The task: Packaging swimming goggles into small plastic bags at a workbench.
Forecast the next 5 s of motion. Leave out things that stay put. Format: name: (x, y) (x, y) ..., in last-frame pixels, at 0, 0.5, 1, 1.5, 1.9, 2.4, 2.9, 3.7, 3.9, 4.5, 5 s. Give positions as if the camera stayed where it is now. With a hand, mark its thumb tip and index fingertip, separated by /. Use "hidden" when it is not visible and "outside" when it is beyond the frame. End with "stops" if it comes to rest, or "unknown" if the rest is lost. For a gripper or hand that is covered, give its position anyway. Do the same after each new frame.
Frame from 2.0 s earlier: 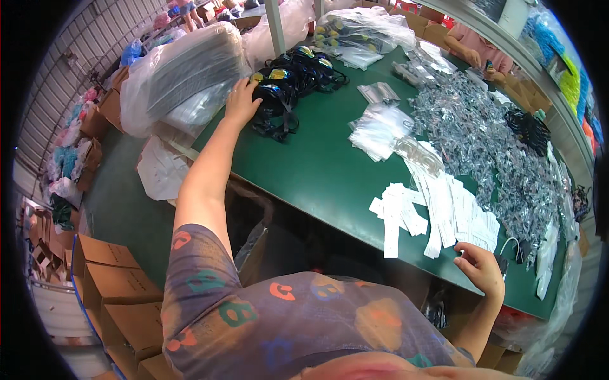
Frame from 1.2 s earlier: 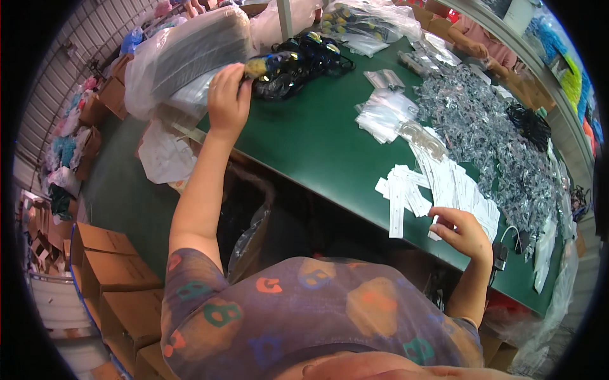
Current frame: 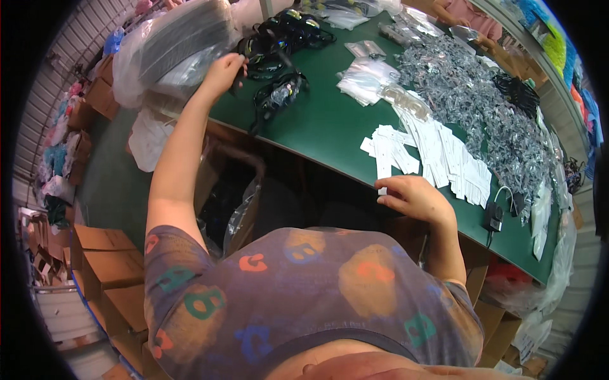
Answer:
black swimming goggles with mirrored lenses: (247, 65) (256, 52) (357, 109) (339, 170) (327, 146) (348, 137) (344, 146) (331, 174) (337, 174) (340, 164) (360, 174)
clear plastic goggle insert: hidden hidden hidden (398, 97) (402, 98) (346, 141) (337, 144) (325, 176) (330, 177) (331, 168) (357, 172)
small clear accessory packet: hidden hidden hidden hidden hidden hidden hidden hidden hidden (444, 110) (356, 189)
left hand: (246, 57)/(252, 63) (255, 42)/(263, 47) (320, 117)/(326, 109) (332, 167)/(345, 170) (320, 141)/(333, 140) (338, 138)/(348, 132) (330, 153)/(330, 143) (327, 170)/(335, 172) (330, 171)/(339, 174) (329, 161)/(339, 165) (354, 167)/(363, 173)
right hand: (384, 201)/(380, 188) (380, 198)/(377, 185) (362, 180)/(352, 163) (410, 120)/(396, 112) (407, 111)/(414, 115) (352, 134)/(354, 127) (343, 161)/(350, 139) (407, 175)/(408, 171) (406, 175)/(410, 166) (444, 111)/(445, 112) (370, 183)/(368, 178)

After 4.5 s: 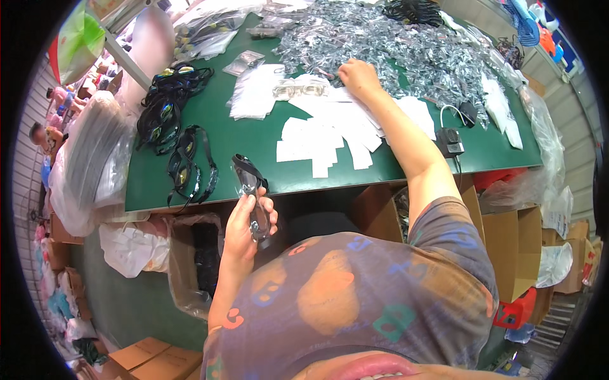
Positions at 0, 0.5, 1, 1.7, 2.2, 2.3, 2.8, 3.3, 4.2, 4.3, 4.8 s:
black swimming goggles with mirrored lenses: (254, 198) (282, 191) (275, 202) (280, 201) (277, 207) (275, 206) (270, 199) (241, 202) (269, 213) (257, 221) (263, 230)
clear plastic goggle insert: (255, 201) (280, 190) (274, 202) (279, 202) hidden hidden hidden hidden hidden hidden hidden
small clear accessory packet: (339, 72) (286, 208) (275, 208) (281, 208) hidden hidden hidden hidden hidden hidden hidden
white paper label strip: hidden hidden (315, 163) (318, 168) (273, 194) (271, 195) (265, 196) (247, 197) (267, 220) (252, 228) (259, 235)
left hand: (249, 197)/(262, 193) (274, 187)/(288, 186) (277, 211)/(283, 193) (280, 207)/(287, 196) (265, 201)/(282, 190) (266, 202)/(280, 192) (269, 211)/(276, 192) (251, 209)/(242, 185) (271, 227)/(278, 215) (253, 233)/(265, 222) (261, 241)/(269, 232)
right hand: (338, 74)/(341, 73) (294, 194)/(291, 190) (316, 173)/(314, 159) (332, 171)/(329, 163) (291, 227)/(283, 219) (289, 229)/(281, 220) (292, 178)/(291, 159) (308, 191)/(280, 189) (267, 149)/(267, 140) (269, 159)/(269, 172) (264, 186)/(256, 190)

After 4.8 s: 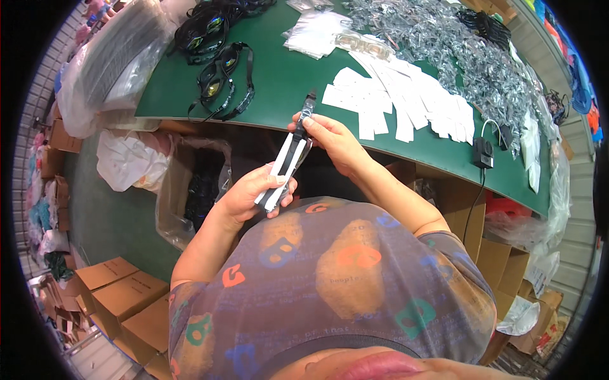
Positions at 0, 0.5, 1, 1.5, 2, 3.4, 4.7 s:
black swimming goggles with mirrored lenses: (287, 166) (277, 180) (279, 187) (344, 138) (342, 152) (313, 143) (293, 175)
white paper label strip: (283, 170) (272, 184) (276, 190) (350, 122) (347, 136) (314, 121) hidden
small clear zip bag: hidden hidden hidden (321, 28) (287, 31) (289, 150) (262, 157)
left hand: (284, 177)/(293, 170) (273, 170)/(291, 173) (282, 167)/(299, 176) (292, 87)/(292, 71) (298, 58)/(288, 57) (295, 167)/(294, 163) (269, 164)/(266, 159)
right hand: (305, 121)/(293, 123) (308, 161)/(291, 148) (314, 176)/(285, 157) (330, 166)/(334, 153) (330, 179)/(334, 158) (302, 163)/(302, 150) (303, 189)/(303, 171)

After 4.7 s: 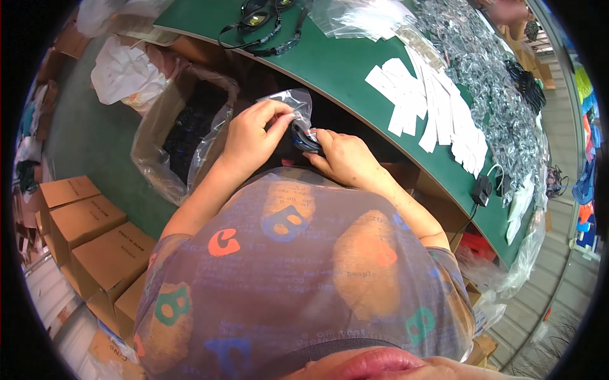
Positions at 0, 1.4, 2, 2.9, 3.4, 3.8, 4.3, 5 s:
black swimming goggles with mirrored lenses: (306, 140) (304, 124) (308, 145) (297, 142) (309, 130) (309, 131) (307, 132) (303, 132)
small clear zip bag: (291, 108) (295, 96) (288, 106) (290, 119) (305, 112) (307, 114) (308, 119) (307, 126)
left hand: (292, 119)/(289, 113) (289, 130)/(287, 127) (291, 142)/(292, 136) (288, 122)/(296, 126) (293, 129)/(294, 119) (294, 134)/(293, 130) (295, 135)/(298, 131) (301, 142)/(293, 138)
right hand: (312, 158)/(318, 139) (299, 141)/(305, 123) (300, 152)/(294, 142) (306, 162)/(301, 144) (317, 145)/(310, 126) (315, 143)/(311, 131) (310, 139)/(311, 130) (314, 138)/(314, 141)

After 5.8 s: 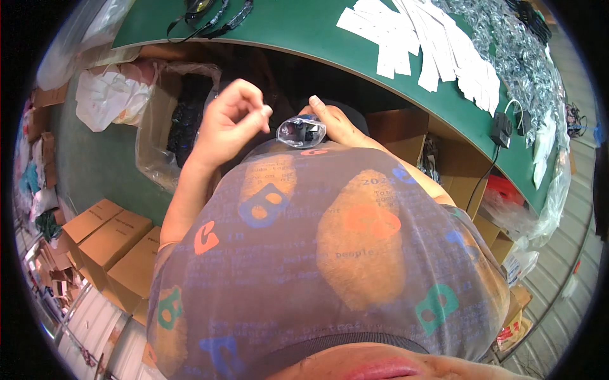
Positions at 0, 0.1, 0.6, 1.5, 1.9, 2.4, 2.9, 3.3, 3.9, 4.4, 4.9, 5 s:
black swimming goggles with mirrored lenses: (302, 131) (300, 130) (304, 123) (306, 122) (318, 128) (332, 125) (332, 123) (333, 124) (337, 126) stops
small clear zip bag: (301, 132) (299, 131) (303, 121) (304, 119) (320, 119) (333, 117) (333, 116) (331, 115) (336, 118) (339, 118) stops
left hand: (273, 119)/(265, 115) (289, 127)/(285, 112) (303, 131)/(297, 113) (302, 133)/(300, 109) (313, 120)/(317, 114) (326, 115)/(329, 111) (314, 123)/(308, 122) (325, 120)/(320, 89) (332, 124)/(332, 79) (333, 122)/(337, 98) (334, 126)/(340, 108) (335, 125)/(341, 105)
right hand: (311, 99)/(298, 126) (312, 99)/(298, 124) (315, 93)/(300, 118) (317, 94)/(303, 117) (324, 96)/(308, 115) (350, 108)/(343, 103) (353, 101)/(346, 103) (359, 105)/(351, 105) (360, 117)/(361, 110) (364, 116)/(365, 111) (366, 128)/(367, 109) (367, 128)/(368, 108)

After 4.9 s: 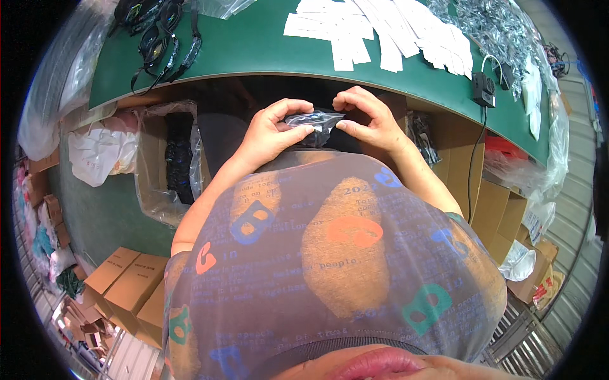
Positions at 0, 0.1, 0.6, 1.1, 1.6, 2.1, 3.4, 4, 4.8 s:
left hand: (309, 131)/(311, 112) (309, 130)/(311, 109) (310, 128)/(311, 108) (304, 128)/(306, 123) (303, 129)/(301, 126) (303, 123)/(302, 120) (320, 128)/(323, 113) (317, 127)/(320, 110) (318, 126)/(317, 95)
right hand: (341, 125)/(337, 106) (342, 125)/(338, 105) (334, 120)/(332, 113) (330, 117)/(330, 113) (331, 121)/(329, 119) (342, 118)/(340, 115) (346, 115)/(341, 109) (337, 113)/(335, 111) (328, 115)/(327, 112)

